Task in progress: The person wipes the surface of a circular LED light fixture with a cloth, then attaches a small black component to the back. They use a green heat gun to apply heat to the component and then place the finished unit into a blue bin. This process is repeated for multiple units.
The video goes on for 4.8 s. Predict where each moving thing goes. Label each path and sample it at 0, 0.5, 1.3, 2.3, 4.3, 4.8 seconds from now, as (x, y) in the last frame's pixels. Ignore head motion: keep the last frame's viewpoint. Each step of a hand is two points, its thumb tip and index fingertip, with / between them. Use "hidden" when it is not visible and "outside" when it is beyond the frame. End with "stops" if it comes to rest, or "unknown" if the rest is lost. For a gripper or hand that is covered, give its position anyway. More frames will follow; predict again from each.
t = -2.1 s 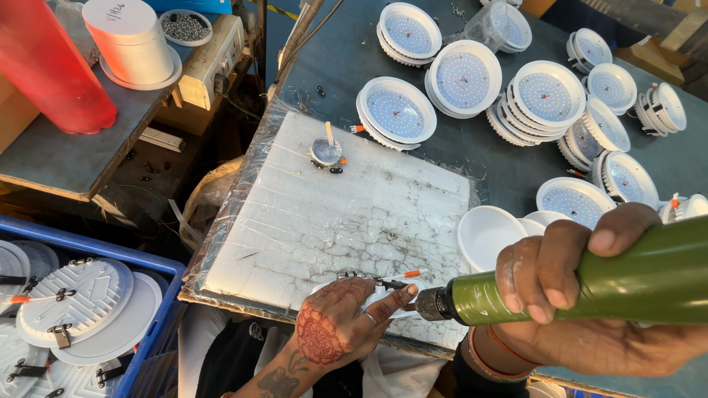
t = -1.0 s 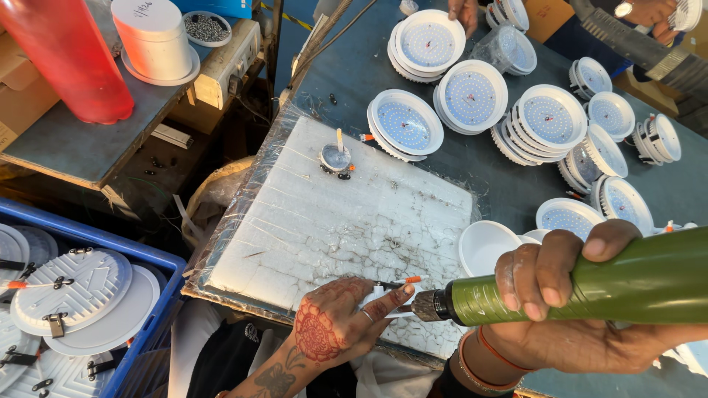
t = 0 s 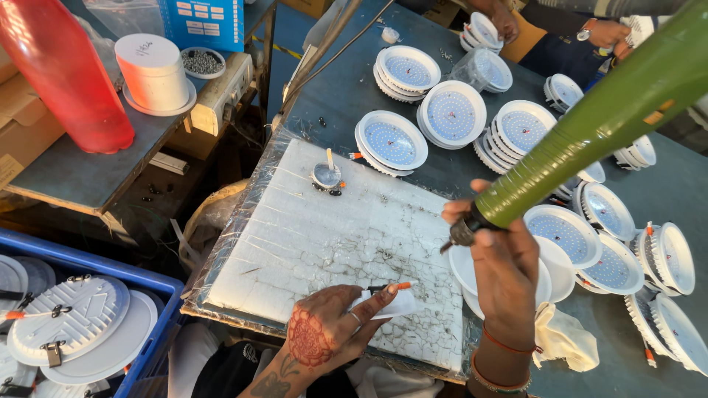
green electric screwdriver: (603, 122) (559, 75) (564, 70) (572, 87) hidden (566, 257)
left hand: (380, 324)/(391, 287) (378, 324)/(390, 290) (380, 324)/(389, 286) (375, 323)/(384, 287) (384, 292)/(388, 257) (377, 324)/(379, 288)
right hand: (484, 232)/(479, 188) (420, 227)/(437, 175) (421, 232)/(440, 173) (436, 233)/(456, 181) unknown

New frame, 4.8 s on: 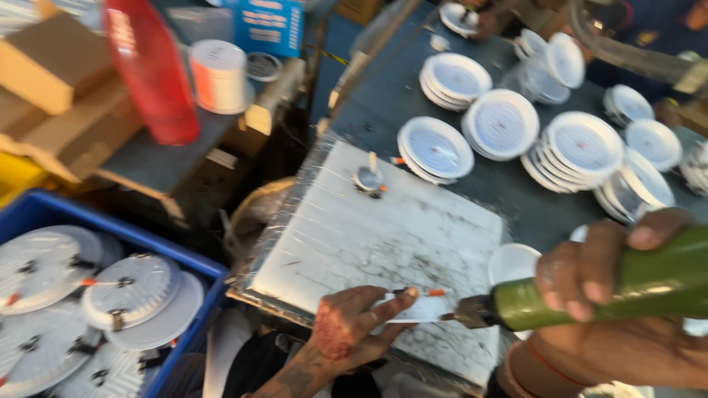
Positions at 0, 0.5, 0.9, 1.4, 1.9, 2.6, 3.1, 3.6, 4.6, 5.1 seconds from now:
green electric screwdriver: (619, 282) (626, 315) (627, 313) (627, 332) (605, 346) (591, 118) stops
round white LED fixture with diffuser: (400, 308) (394, 324) (393, 323) (398, 321) (402, 318) (366, 285) (386, 309) (380, 318) (387, 327) (375, 330)
left hand: (408, 328)/(413, 292) (406, 340)/(430, 314) (411, 340)/(432, 314) (418, 330)/(437, 310) (428, 326)/(445, 304) (359, 280)/(293, 218) (356, 329)/(322, 266) (370, 334)/(371, 296) (391, 351)/(410, 301) (395, 357)/(411, 329)
right hand: outside/(626, 265) outside/(619, 294) outside/(616, 295) (706, 356)/(612, 302) (671, 324)/(603, 317) (418, 305)/(467, 262) (404, 330)/(414, 303) (392, 347)/(403, 297) (427, 331)/(415, 319) (419, 323)/(405, 332)

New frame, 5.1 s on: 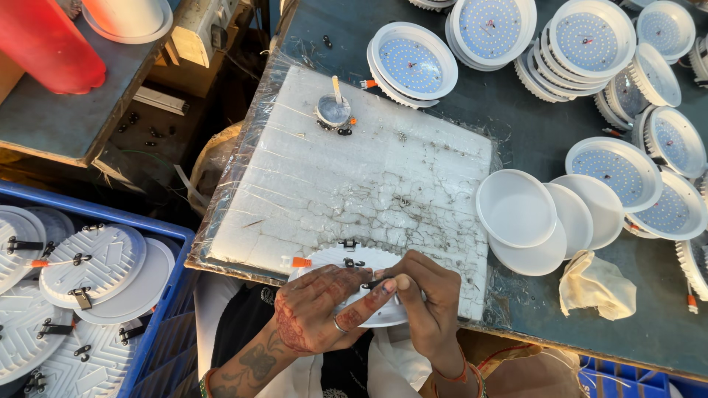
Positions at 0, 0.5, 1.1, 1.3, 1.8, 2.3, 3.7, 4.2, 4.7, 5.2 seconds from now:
round white LED fixture with diffuser: (354, 285) (351, 276) (362, 268) (361, 266) stops
left hand: (378, 306)/(390, 284) (363, 291)/(376, 264) (367, 286)/(373, 260) (370, 284)/(374, 258) (373, 283)/(378, 254) (375, 280)/(379, 251) (378, 279)/(381, 251) (381, 279)/(383, 248) (377, 280)/(381, 251) (369, 280)/(375, 252)
right hand: (400, 274)/(387, 281) (394, 262)/(380, 271) (446, 201)/(440, 199) (445, 199)/(444, 195) (446, 196)/(444, 192) (443, 188)/(443, 183) (428, 142)/(427, 126) (450, 136)/(454, 115) (476, 128)/(479, 111) (478, 123)/(481, 108)

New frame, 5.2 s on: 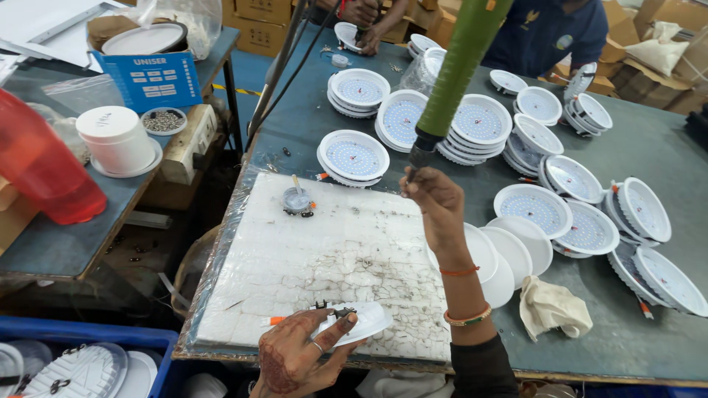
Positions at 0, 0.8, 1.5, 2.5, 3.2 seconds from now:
green electric screwdriver: (462, 57) (449, 51) (451, 36) (537, 254) (525, 255)
left hand: (354, 345)/(351, 311) (360, 343)/(356, 310) (365, 340)/(361, 306) (369, 339)/(372, 307) (379, 333)/(377, 296)
right hand: (411, 188)/(411, 176) (399, 177)/(398, 163) (480, 42)/(436, 44) (658, 264)/(506, 246) (630, 288)/(490, 255)

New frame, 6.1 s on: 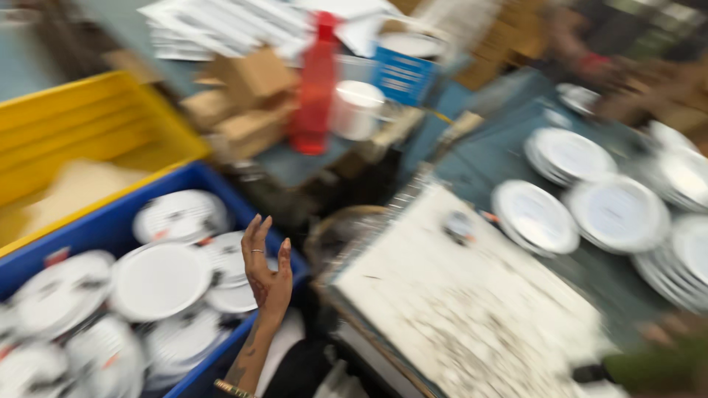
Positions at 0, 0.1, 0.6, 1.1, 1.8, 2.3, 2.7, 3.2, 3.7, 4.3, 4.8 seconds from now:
green electric screwdriver: (658, 365) outside outside stops
round white fixture with exposed LEDs: (535, 216) (535, 216) (535, 216) (530, 209) (524, 222) (448, 311) (448, 311) (448, 311) (451, 312) (456, 319) (457, 321)
cream wiping cloth: hidden hidden outside outside outside outside outside outside (477, 313) (475, 312) (498, 309)
left hand: (287, 239)/(270, 219) (344, 244)/(337, 221) (393, 259)/(393, 245) (394, 255)/(396, 248) (402, 252)/(403, 248) (395, 257)/(397, 251) (395, 255)/(396, 249) (396, 254)/(394, 247) (424, 296)/(416, 272) (424, 301)/(423, 280) (426, 302)/(422, 283)
right hand: (705, 335)/outside (702, 347)/outside (627, 339)/(629, 332) (508, 238)/(506, 224) (505, 253)/(513, 244) (498, 382)/(517, 368) outside outside (470, 337)/(468, 311) (484, 344)/(472, 317) (503, 344)/(494, 315)

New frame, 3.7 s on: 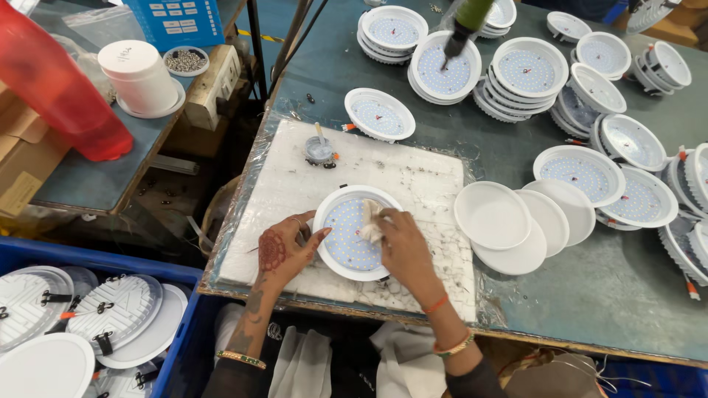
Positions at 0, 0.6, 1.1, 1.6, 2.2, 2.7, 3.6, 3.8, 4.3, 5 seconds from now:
cream wiping cloth: (372, 222) (371, 221) (384, 209) (367, 238) (383, 223) (366, 238) (368, 246) (372, 237) (367, 239) (336, 241)
right hand: (387, 240)/(375, 220) (400, 239)/(381, 224) (411, 230)/(394, 212) (381, 257)/(380, 242) (403, 238)/(387, 220) (387, 260)/(371, 243) (397, 257)/(369, 243) (399, 253)/(372, 241) (392, 257)/(369, 239) (357, 272)/(340, 260)

